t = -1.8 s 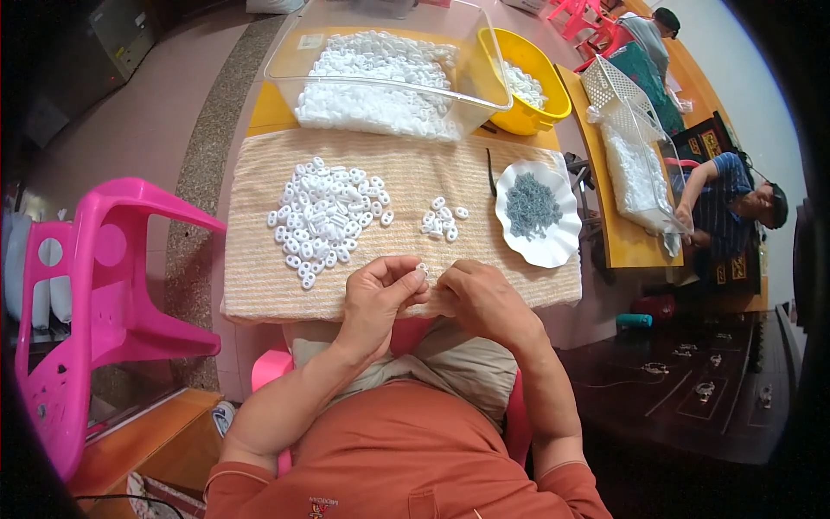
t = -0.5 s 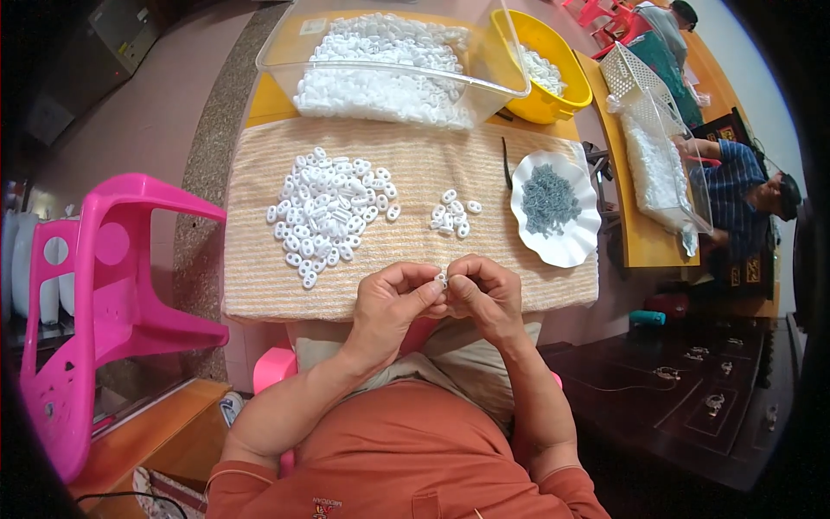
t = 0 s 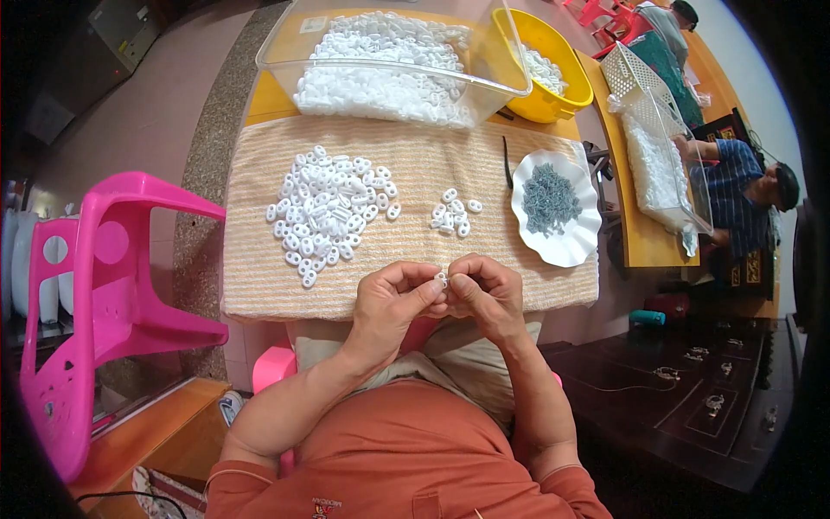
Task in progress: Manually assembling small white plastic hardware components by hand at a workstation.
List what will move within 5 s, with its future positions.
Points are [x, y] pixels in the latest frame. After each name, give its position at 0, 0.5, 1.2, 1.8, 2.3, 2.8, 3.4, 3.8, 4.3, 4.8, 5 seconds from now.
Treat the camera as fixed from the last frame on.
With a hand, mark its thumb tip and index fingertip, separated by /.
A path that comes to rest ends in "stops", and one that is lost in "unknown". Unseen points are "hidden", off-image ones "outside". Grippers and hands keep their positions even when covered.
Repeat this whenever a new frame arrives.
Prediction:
right hand: [457, 276]/[452, 276] [457, 277]/[452, 277] [455, 278]/[450, 280] [454, 281]/[449, 287] [451, 281]/[446, 288] [457, 279]/[448, 276] [450, 283]/[447, 285] [445, 284]/[445, 284] [463, 278]/[448, 275] [457, 282]/[446, 276] [475, 258]/[475, 251]

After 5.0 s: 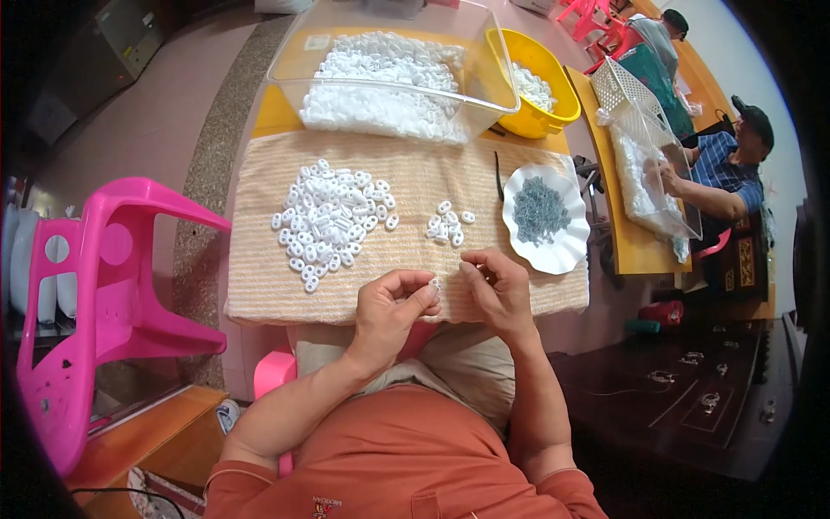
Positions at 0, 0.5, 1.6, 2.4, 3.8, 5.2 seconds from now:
white oval plastic cap with holes: hidden hidden hidden [455, 255] [456, 272] [445, 282]
right hand: [469, 266]/[468, 259] [460, 242]/[466, 231] [455, 257]/[459, 246] [467, 265]/[464, 255] [460, 282]/[457, 261] [450, 293]/[443, 272]

